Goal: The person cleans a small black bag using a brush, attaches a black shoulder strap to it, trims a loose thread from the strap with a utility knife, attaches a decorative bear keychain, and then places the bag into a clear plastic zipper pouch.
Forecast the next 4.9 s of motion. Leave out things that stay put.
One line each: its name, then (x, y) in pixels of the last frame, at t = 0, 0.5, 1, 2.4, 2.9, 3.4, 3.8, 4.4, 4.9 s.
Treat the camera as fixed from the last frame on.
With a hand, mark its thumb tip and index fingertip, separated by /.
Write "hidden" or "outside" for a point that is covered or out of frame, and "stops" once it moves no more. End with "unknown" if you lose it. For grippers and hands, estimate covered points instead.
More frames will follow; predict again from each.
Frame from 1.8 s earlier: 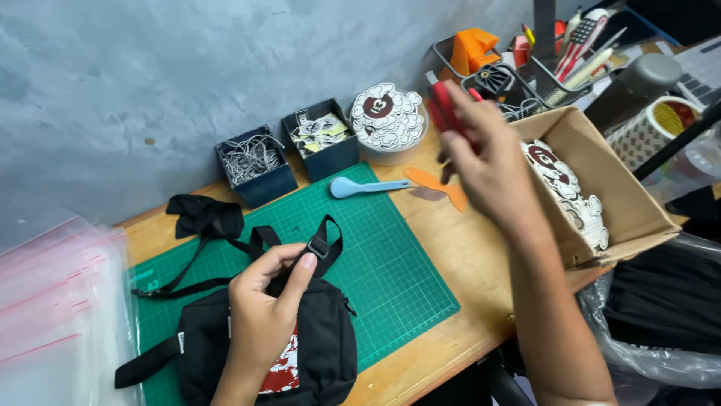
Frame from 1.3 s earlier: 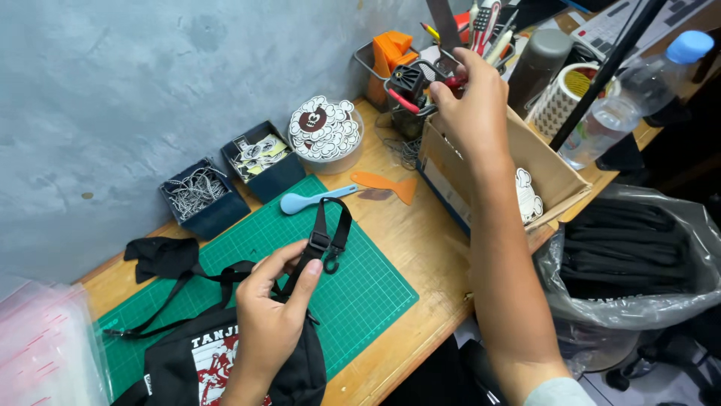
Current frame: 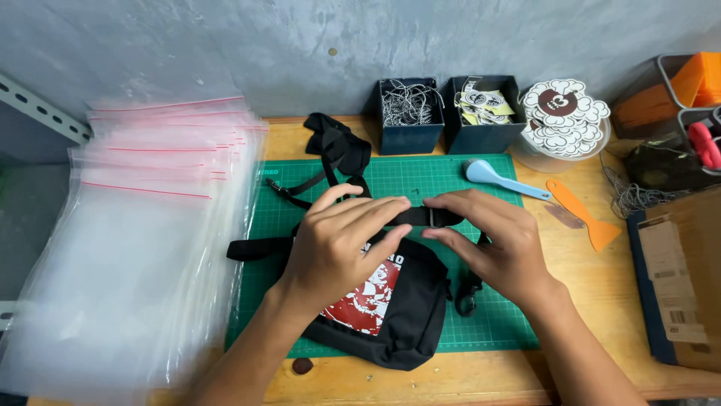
black shoulder strap: (408, 215) (395, 226) (386, 179) (406, 138) (426, 128) (429, 125) (337, 149) (322, 151) (349, 130)
left hand: (406, 224)/(408, 208) (402, 230)/(385, 241) (284, 166)/(326, 166) (185, 126)/(203, 118) (212, 153)/(222, 132) (176, 138)/(196, 122) (109, 129)/(91, 110) (89, 138)/(86, 127) (133, 135)/(133, 127)
right hand: (425, 228)/(426, 201) (419, 235)/(419, 215) (474, 200)/(480, 174) (623, 133)/(613, 111) unknown

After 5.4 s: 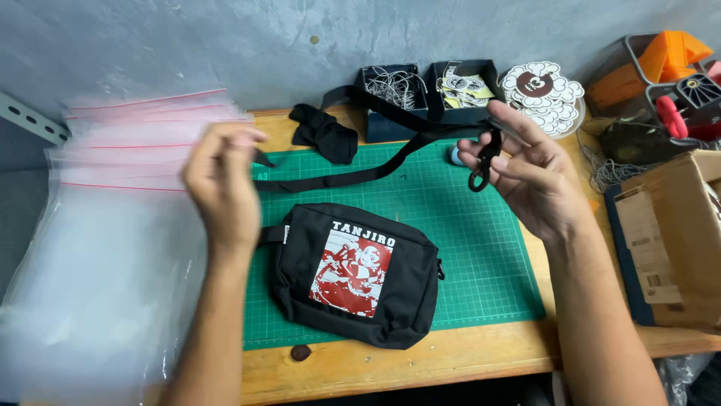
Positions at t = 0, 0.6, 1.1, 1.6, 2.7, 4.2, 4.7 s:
small black bag with red Tanjiro print: (354, 274) (354, 274) (354, 274) (354, 274) (354, 274) (354, 274) (350, 248)
black shoulder strap: (389, 152) (383, 175) (407, 126) (400, 115) (401, 170) (365, 155) (402, 161)
left hand: (239, 137)/(262, 143) (430, 222)/(408, 217) (200, 151)/(241, 114) (220, 139)/(240, 115) (390, 185)/(387, 155) (317, 179)/(305, 162) (329, 209)/(318, 167)
right hand: (496, 166)/(493, 107) (440, 210)/(441, 164) (586, 120)/(581, 112) unknown

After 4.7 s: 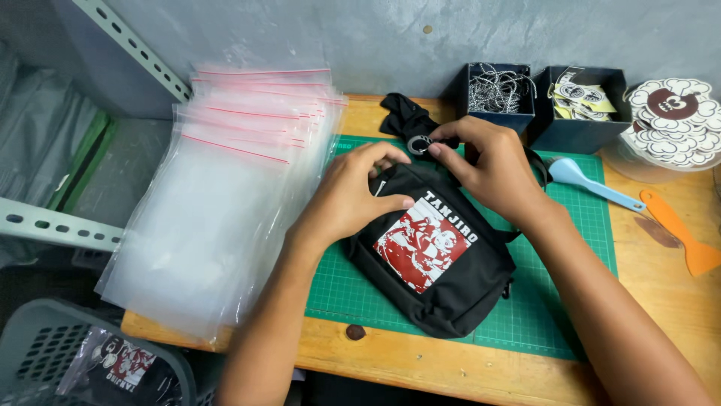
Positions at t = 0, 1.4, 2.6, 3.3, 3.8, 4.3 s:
small black bag with red Tanjiro print: (426, 248) (436, 259) (437, 268) (427, 277) (384, 240) (372, 220)
black shoulder strap: (496, 169) (520, 169) (515, 204) (496, 202) (518, 144) (534, 112)
left hand: (410, 205)/(406, 161) (412, 171)/(418, 164) (412, 174)/(414, 148) (389, 174)/(397, 180) (328, 143)/(345, 130) (313, 130)/(337, 140)
right hand: (432, 146)/(431, 136) (426, 160)/(430, 147) (445, 169)/(428, 165) (473, 146)/(467, 115) (714, 119)/(717, 79) outside

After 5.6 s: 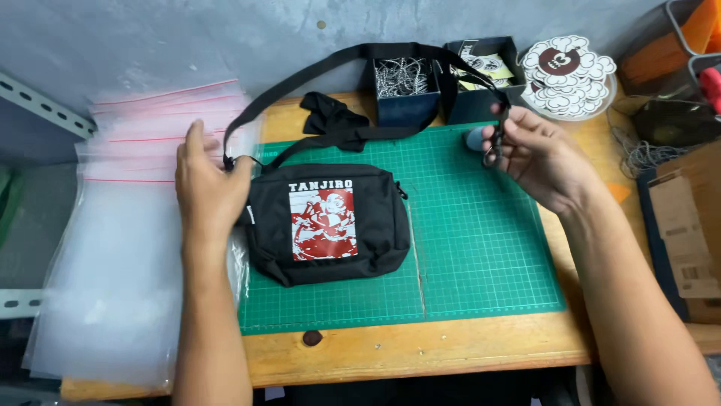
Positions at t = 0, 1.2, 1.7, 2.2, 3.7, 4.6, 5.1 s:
small black bag with red Tanjiro print: (327, 223) (339, 233) (346, 230) (353, 230) (360, 246) (395, 201) (372, 199)
black shoulder strap: (377, 90) (382, 116) (380, 120) (385, 116) (402, 135) (398, 130) (388, 121)
left hand: (240, 160)/(197, 122) (422, 204)/(428, 194) (436, 212)/(435, 197) (440, 208)/(442, 199) (306, 188)/(288, 141) (246, 155)/(253, 153) (231, 141)/(222, 143)
right hand: (504, 126)/(496, 115) (438, 165)/(438, 158) (440, 165)/(440, 157) (454, 162)/(452, 156) (519, 113)/(486, 127) (555, 97)/(551, 136) (559, 122)/(557, 134)

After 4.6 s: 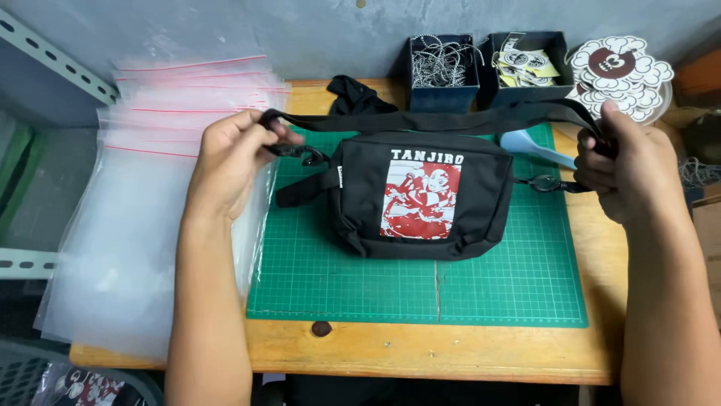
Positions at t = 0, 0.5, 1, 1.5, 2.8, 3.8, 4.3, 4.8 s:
small black bag with red Tanjiro print: (420, 196) (399, 193) (413, 215) (406, 210) (411, 216) (394, 251) stops
black shoulder strap: (434, 122) (428, 112) (423, 110) (430, 122) (435, 119) (410, 140) (356, 165) (314, 145)
left hand: (273, 135)/(280, 134) (259, 120)/(250, 121) (289, 104)/(285, 140) (269, 100)/(260, 129) (288, 121)/(261, 133) (253, 94)/(310, 122) (231, 98)/(302, 143) (289, 99)/(338, 146)
right hand: (607, 101)/(597, 142) (614, 129)/(609, 141) (554, 119)/(565, 129) (622, 95)/(582, 108) (603, 109)/(607, 142) (538, 170)/(512, 157) (497, 203)/(488, 207) (318, 164)/(320, 134)

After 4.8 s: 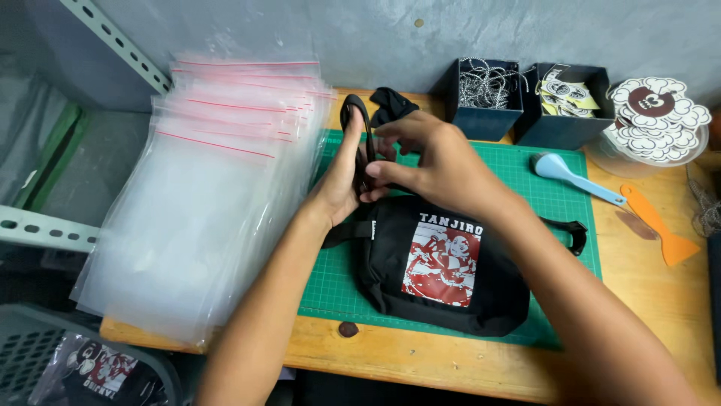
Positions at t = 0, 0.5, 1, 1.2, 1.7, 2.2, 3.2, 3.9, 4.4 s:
black shoulder strap: (366, 152) (426, 151) (437, 158) (436, 164) (433, 169) (432, 171) (443, 178) (453, 180) (458, 181)
left hand: (350, 107)/(387, 156) (413, 185)/(408, 177) (403, 170)/(404, 148) (400, 168)/(403, 148) (398, 163)/(399, 152) (397, 172)/(404, 154) (410, 195)/(410, 164) (411, 209)/(415, 190) (419, 205)/(420, 204)
right hand: (371, 170)/(374, 143) (456, 126)/(451, 107) (474, 144)/(472, 128) (467, 161)/(465, 153) (474, 220)/(462, 162) (463, 208)/(465, 181) (480, 192)/(483, 181) (503, 185)/(487, 175) (511, 184)/(489, 171)

